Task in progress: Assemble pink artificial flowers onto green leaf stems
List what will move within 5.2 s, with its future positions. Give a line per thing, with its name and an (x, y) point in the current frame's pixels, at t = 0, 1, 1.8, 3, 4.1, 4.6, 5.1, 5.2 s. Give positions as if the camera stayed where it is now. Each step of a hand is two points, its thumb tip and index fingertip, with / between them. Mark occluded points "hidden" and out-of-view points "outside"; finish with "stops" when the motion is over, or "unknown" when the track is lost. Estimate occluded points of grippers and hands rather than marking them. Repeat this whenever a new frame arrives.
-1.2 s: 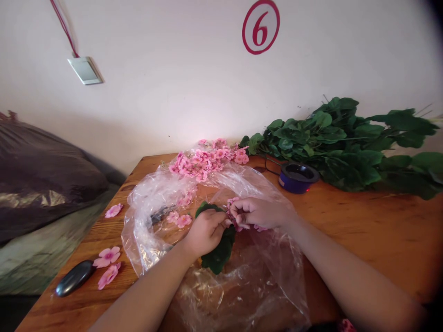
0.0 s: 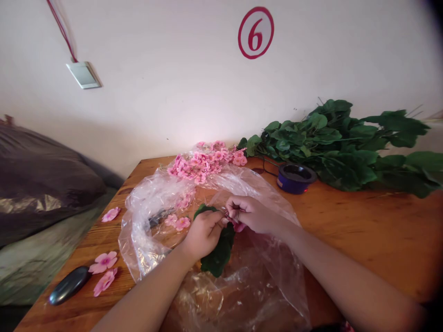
left hand: (223, 220)/(224, 230) (214, 216)/(220, 224) (218, 214)/(221, 224) stops
right hand: (234, 217)/(234, 216) (226, 205)/(230, 215) (230, 211)/(227, 209) (235, 214)/(233, 222) (231, 207)/(234, 215) (233, 207)/(235, 215) stops

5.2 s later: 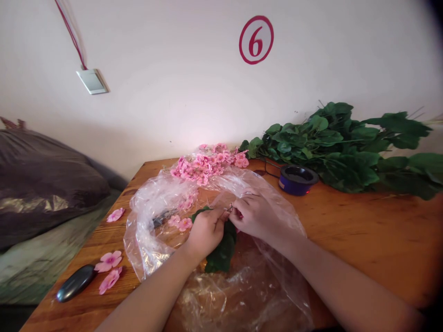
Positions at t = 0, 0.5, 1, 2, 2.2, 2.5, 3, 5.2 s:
small pink flower cluster: (239, 223) (239, 220) (239, 220) (239, 216) (239, 215) (239, 215) (237, 214) (217, 203)
left hand: (222, 215)/(227, 225) (223, 216)/(227, 226) (224, 214)/(225, 226) (222, 210)/(223, 223) (222, 210)/(224, 222) (222, 211)/(223, 223) (223, 209)/(222, 222) (219, 212)/(225, 212)
right hand: (237, 208)/(240, 215) (237, 209)/(236, 211) (238, 208)/(238, 212) (243, 191)/(240, 190) (242, 187)/(238, 190) (242, 187)/(240, 188) (245, 184)/(242, 186) (236, 196)/(236, 210)

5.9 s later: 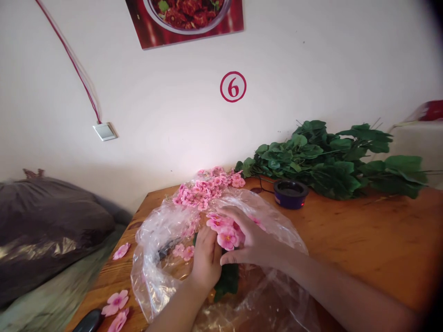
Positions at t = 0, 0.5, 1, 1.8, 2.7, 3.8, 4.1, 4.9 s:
small pink flower cluster: (224, 231) (230, 233) (234, 225) (233, 229) (234, 231) (273, 191) (272, 188) (270, 187)
left hand: (223, 239)/(228, 230) (227, 242)/(228, 247) (229, 248)/(228, 247) (222, 236)/(224, 243) (233, 244)/(229, 235) (228, 239)/(225, 237) (232, 243)/(232, 247) (231, 240)/(228, 249)
right hand: (225, 265)/(218, 210) (228, 262)/(218, 212) (225, 228)/(229, 226) (223, 235)/(226, 232) (226, 222)/(233, 233) (261, 183)/(270, 188) (260, 184)/(267, 189) (269, 181)/(267, 184)

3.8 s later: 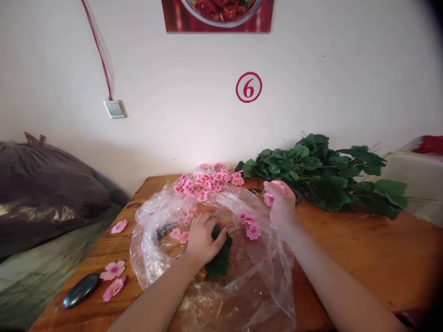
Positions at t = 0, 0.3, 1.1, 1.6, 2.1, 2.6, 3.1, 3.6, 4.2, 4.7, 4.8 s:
small pink flower cluster: (273, 192) (272, 189) (269, 188) (284, 176) (284, 182) (283, 182) (284, 177) (286, 174) (290, 178) stops
left hand: (224, 229)/(221, 227) (227, 234)/(226, 237) (226, 230)/(222, 238) (227, 230)/(223, 238) (228, 230)/(224, 238) (228, 229)/(224, 238) stops
right hand: (263, 183)/(270, 189) (261, 184)/(267, 189) (269, 183)/(267, 185) (284, 174)/(282, 174) (285, 181)/(283, 183) (283, 183)/(281, 183) (285, 179)/(283, 181) (287, 175)/(284, 177) (292, 179)/(290, 180) (291, 181)/(289, 183) (289, 181)/(288, 184)

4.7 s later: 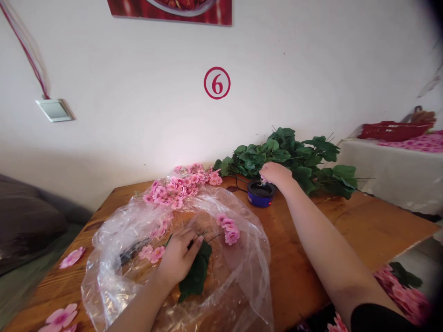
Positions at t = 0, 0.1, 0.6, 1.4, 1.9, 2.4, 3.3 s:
right hand: (265, 177)/(263, 179) (263, 177)/(262, 180) (257, 180)/(259, 180) (260, 173)/(262, 173) (262, 173)/(263, 175) (261, 175)/(263, 177) (256, 173)/(257, 174)

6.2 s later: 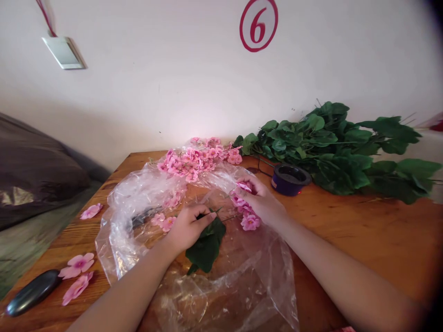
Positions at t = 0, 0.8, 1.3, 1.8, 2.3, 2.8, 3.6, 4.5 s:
small pink flower cluster: (242, 192) (239, 193) (238, 193) (240, 202) (240, 202) (238, 204) (236, 208) (233, 209)
left hand: (216, 213)/(208, 225) (216, 213)/(209, 224) (216, 213)/(210, 224) (216, 215)/(210, 226) (215, 218)/(212, 227) (213, 221)/(211, 229) stops
right hand: (235, 188)/(238, 183) (233, 194)/(234, 191) (231, 195)/(233, 193) (229, 210)/(229, 206) (227, 207)/(232, 211) (226, 209)/(230, 212) (227, 214)/(234, 218) (234, 218)/(235, 218)

